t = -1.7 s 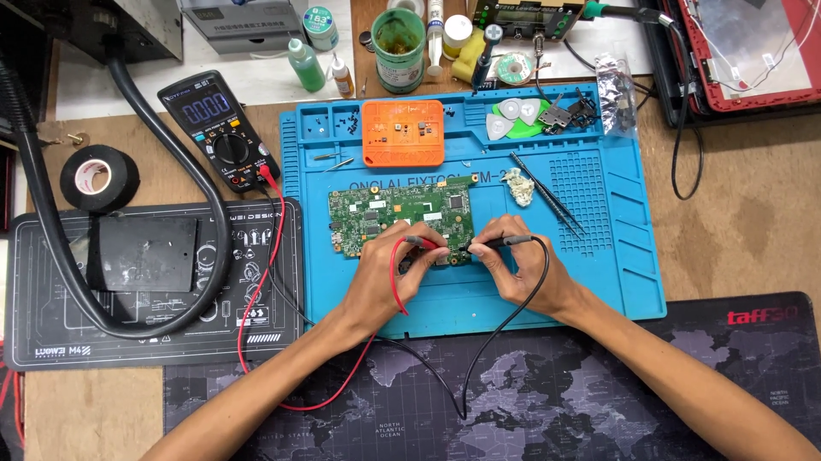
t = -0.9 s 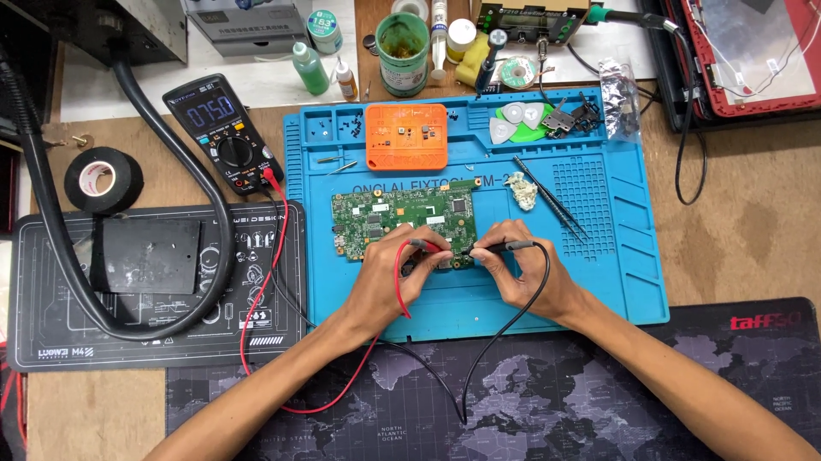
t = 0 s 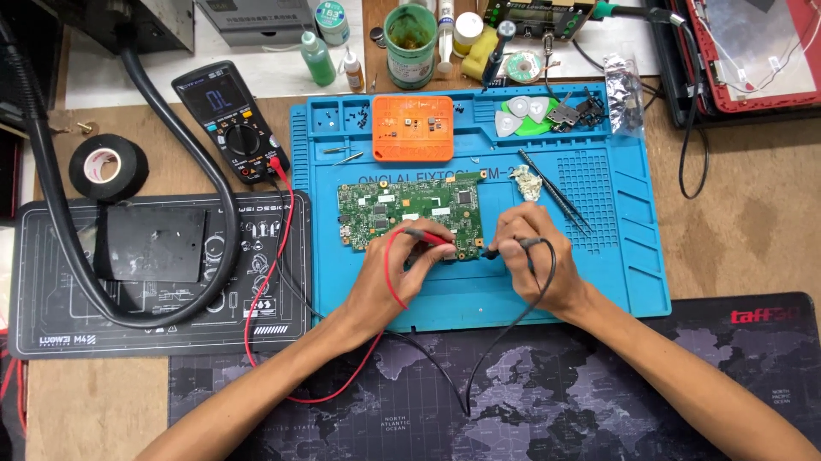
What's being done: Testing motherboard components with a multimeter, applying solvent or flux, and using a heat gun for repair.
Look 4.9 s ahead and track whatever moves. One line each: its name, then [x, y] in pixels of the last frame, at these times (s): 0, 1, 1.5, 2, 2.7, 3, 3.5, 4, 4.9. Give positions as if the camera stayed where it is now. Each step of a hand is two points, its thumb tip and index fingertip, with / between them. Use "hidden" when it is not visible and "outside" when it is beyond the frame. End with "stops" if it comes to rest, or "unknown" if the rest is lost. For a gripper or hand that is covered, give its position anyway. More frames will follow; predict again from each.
red multimeter probe: [431, 238] [261, 50] hidden hidden [262, 131] stops
black multimeter probe: [511, 247] hidden hidden hidden [287, 139] stops
black digital multimeter: [232, 122] [232, 122] [230, 127] [206, 104] stops
green motherboard: [410, 214] [410, 214] [410, 214] [410, 214] [410, 214] [408, 221] [397, 189] [400, 189] [404, 189]
black metal tweezers: [554, 191] [554, 191] [554, 191] [554, 191] hidden hidden hidden hidden [542, 177]
left hand: [449, 242]/[456, 238] [58, 119]/[105, 123] [190, 107]/[183, 100] [204, 99]/[175, 60] [373, 248]/[369, 173] [361, 260]/[365, 181] [341, 223]/[347, 143] [341, 224]/[358, 147] [359, 233]/[368, 151]
right hand: [505, 238]/[495, 248] [268, 97]/[243, 59] [249, 135]/[261, 103] [232, 126]/[222, 67] [456, 223]/[458, 180] [477, 262]/[470, 180] [475, 207]/[464, 146] [516, 154]/[503, 117] [563, 209]/[558, 180]

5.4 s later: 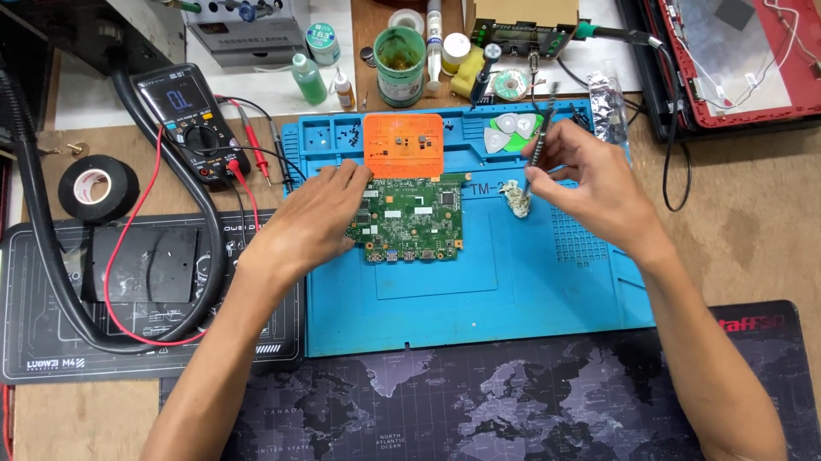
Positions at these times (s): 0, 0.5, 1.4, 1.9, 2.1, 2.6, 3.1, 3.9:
black metal tweezers: [540, 141] [524, 131] [572, 116] [578, 114] [551, 164] [474, 225] [466, 230] [467, 230]
green flux jar: [400, 68] [400, 68] [405, 56] [413, 82] [408, 146] [403, 179] [412, 184] [413, 183]
left hand: [338, 240]/[359, 200] [412, 109]/[378, 57] [431, 79]/[393, 32] [418, 108]/[398, 48] [417, 173]/[396, 115] [425, 207]/[387, 153] [431, 212]/[401, 158] [429, 210]/[400, 156]
right hand: [524, 172]/[534, 166] [497, 145]/[514, 126] [527, 125]/[554, 109] [544, 122]/[562, 108] [516, 168]/[524, 158] [451, 225]/[457, 222] [454, 222]/[446, 222] [457, 221]/[448, 223]

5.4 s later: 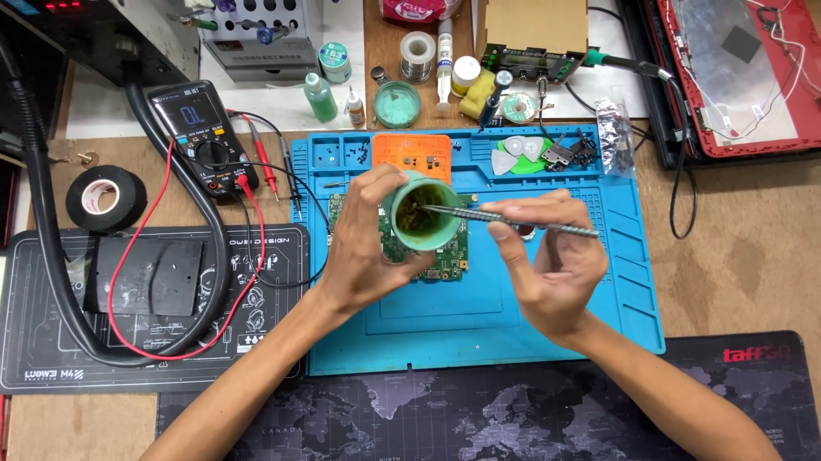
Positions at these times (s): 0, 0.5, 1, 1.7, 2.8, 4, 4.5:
black metal tweezers: [511, 219] [550, 152] [567, 148] [538, 164] [249, 173] [250, 146] [214, 145]
green flux jar: [422, 213] [375, 96] [406, 74] [399, 89] stops
left hand: [433, 240]/[405, 179] [409, 122]/[363, 93] [413, 106]/[390, 64] [387, 129]/[376, 80] outside/[57, 73] outside/[30, 55] outside/[31, 56]
right hand: [489, 219]/[501, 220] [557, 158]/[571, 153] [571, 152]/[583, 141] [539, 169]/[557, 161] [260, 176]/[262, 168] [230, 129]/[212, 134] [201, 171]/[235, 157]

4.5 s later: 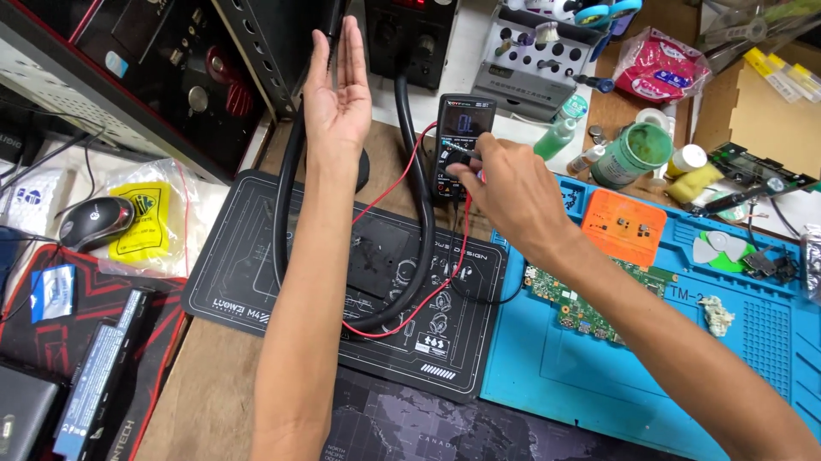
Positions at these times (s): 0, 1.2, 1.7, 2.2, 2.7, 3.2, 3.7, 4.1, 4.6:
black metal tweezers: [468, 154] [461, 164] [454, 166] [458, 165] [487, 108] [498, 135] [581, 183] [712, 287] [740, 347]
black hot air gun with hose: [335, 22] [335, 22] [335, 22] [335, 22] [335, 22] [335, 22] outside [527, 83] outside
left hand: [317, 37]/[336, 28] [451, 113]/[463, 97] [452, 113]/[460, 95] [453, 114]/[461, 95] [359, 38]/[374, 33] [314, 25]/[341, 21] outside [448, 88]/[452, 62] [729, 224]/[716, 198]
right hand: [446, 172]/[479, 170] [451, 168]/[471, 160] [462, 173]/[466, 158] [469, 174]/[464, 160] [486, 108]/[462, 70] [517, 131]/[519, 117] [611, 185]/[610, 171] [721, 298]/[724, 280] [730, 353]/[737, 347]

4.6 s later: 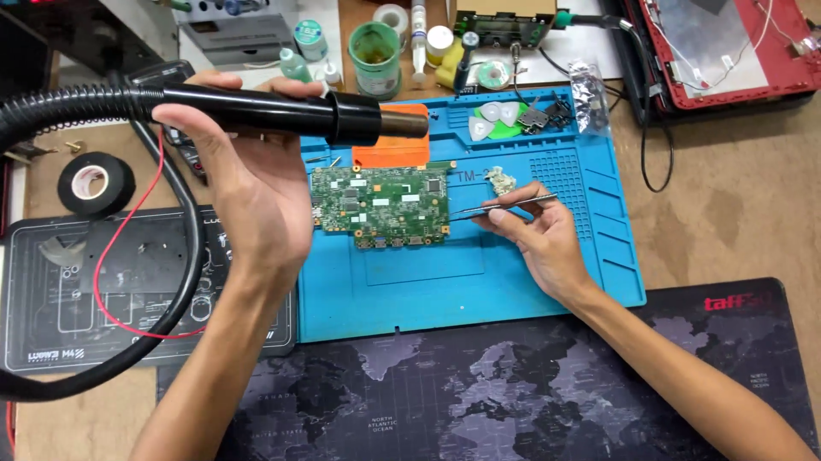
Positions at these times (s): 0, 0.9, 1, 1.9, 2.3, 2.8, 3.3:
black metal tweezers: [504, 206] [493, 218] stops
black hot air gun with hose: [289, 113] [330, 183] [336, 188] [321, 173] [322, 173] [344, 189] [327, 172]
left hand: [165, 117]/[240, 90] [341, 138]/[337, 181] [357, 142]/[348, 185] [309, 125]/[308, 172] [314, 129]/[312, 170] [365, 143]/[357, 188] [319, 124]/[317, 170]
right hand: [497, 215]/[502, 207] [481, 228]/[486, 219] stops

